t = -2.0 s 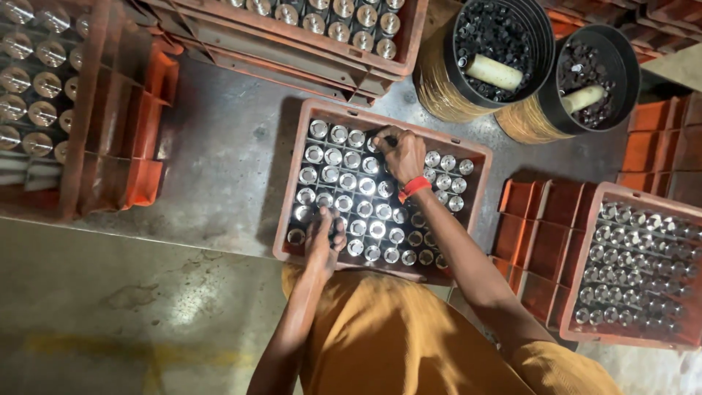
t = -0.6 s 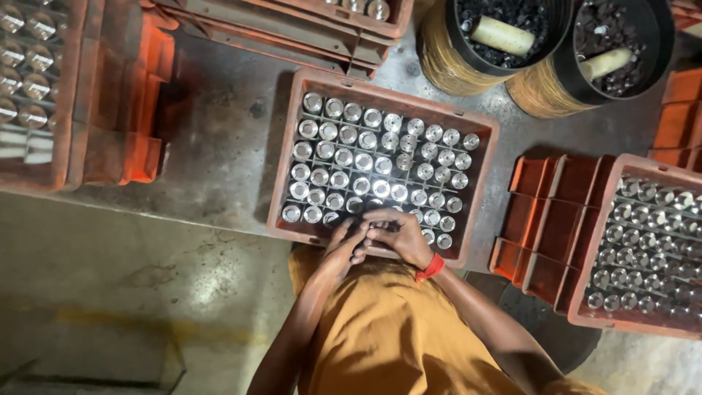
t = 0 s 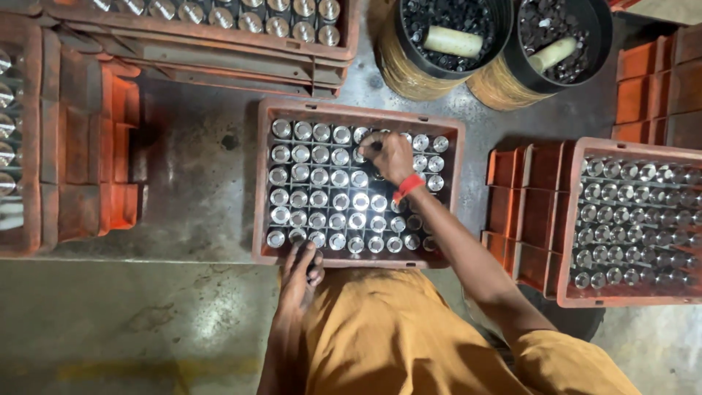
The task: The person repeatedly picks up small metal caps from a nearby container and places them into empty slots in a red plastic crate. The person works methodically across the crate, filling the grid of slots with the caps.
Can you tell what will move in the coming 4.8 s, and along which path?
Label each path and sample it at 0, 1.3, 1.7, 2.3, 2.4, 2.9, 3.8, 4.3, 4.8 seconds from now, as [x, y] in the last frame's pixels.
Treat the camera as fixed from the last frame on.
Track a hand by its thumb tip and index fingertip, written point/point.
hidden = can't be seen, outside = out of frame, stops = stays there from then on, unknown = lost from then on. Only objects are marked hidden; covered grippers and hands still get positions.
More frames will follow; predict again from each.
handful of small black caps: [311, 267] [288, 316] [284, 308] hidden hidden hidden [310, 273] [344, 276] [309, 245]
small black cap: hidden hidden hidden hidden hidden hidden hidden [359, 235] [391, 170]
left hand: [312, 247]/[312, 244] [277, 303]/[283, 298] [269, 300]/[280, 294] [285, 245]/[281, 234] [287, 245]/[283, 235] [289, 226]/[289, 229] [303, 247]/[307, 248] [329, 254]/[341, 261] [308, 224]/[319, 227]
right hand: [361, 151]/[363, 146] [310, 206]/[297, 207] [303, 215]/[288, 192] [302, 211]/[286, 195] [298, 212]/[282, 196] [299, 216]/[281, 199] [317, 243]/[306, 231] [360, 235]/[356, 227] [379, 172]/[381, 170]

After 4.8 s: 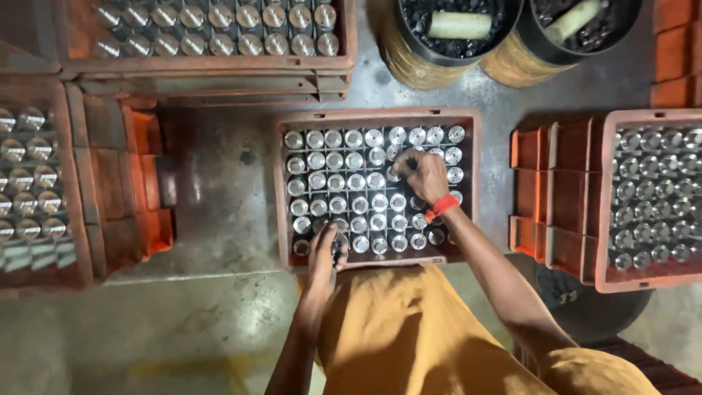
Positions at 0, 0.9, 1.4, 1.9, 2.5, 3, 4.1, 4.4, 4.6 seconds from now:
handful of small black caps: [337, 247] [363, 240] [369, 237] [370, 228] [360, 239] [373, 242] [353, 232] [352, 222] [350, 226]
small black cap: hidden hidden hidden [392, 222] [405, 164] hidden hidden hidden hidden
left hand: [333, 227]/[344, 228] [354, 226]/[360, 219] [367, 221]/[374, 209] [381, 224]/[380, 215] [354, 220]/[365, 214] [368, 232]/[371, 221] [362, 225]/[364, 219] [361, 210]/[359, 203] [367, 183]/[366, 180]
right hand: [398, 167]/[400, 165] [402, 154]/[401, 144] [403, 201]/[398, 190] [390, 226]/[390, 216] [400, 161]/[401, 156] [405, 169]/[405, 159] [384, 136]/[381, 127] [408, 151]/[389, 139] [418, 149]/[413, 140]

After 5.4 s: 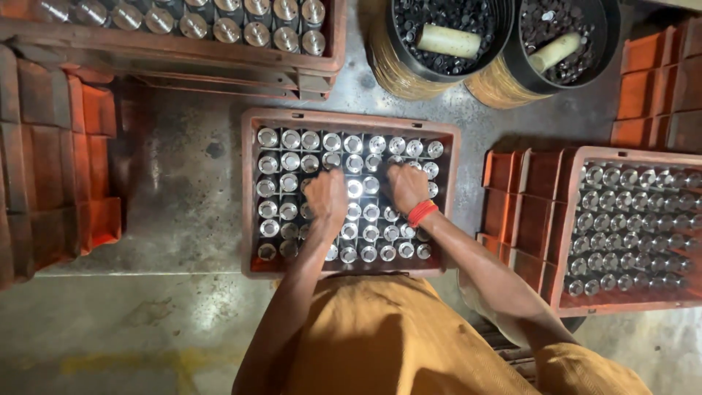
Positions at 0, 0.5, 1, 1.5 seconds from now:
handful of small black caps: [304, 252] [295, 265] [324, 244] [343, 254]
left hand: [335, 176]/[336, 180] [297, 238]/[305, 234] [333, 231]/[338, 231] [347, 233]/[352, 227]
right hand: [382, 182]/[391, 178] [386, 150]/[392, 142] [368, 186]/[366, 179] [401, 188]/[403, 183]

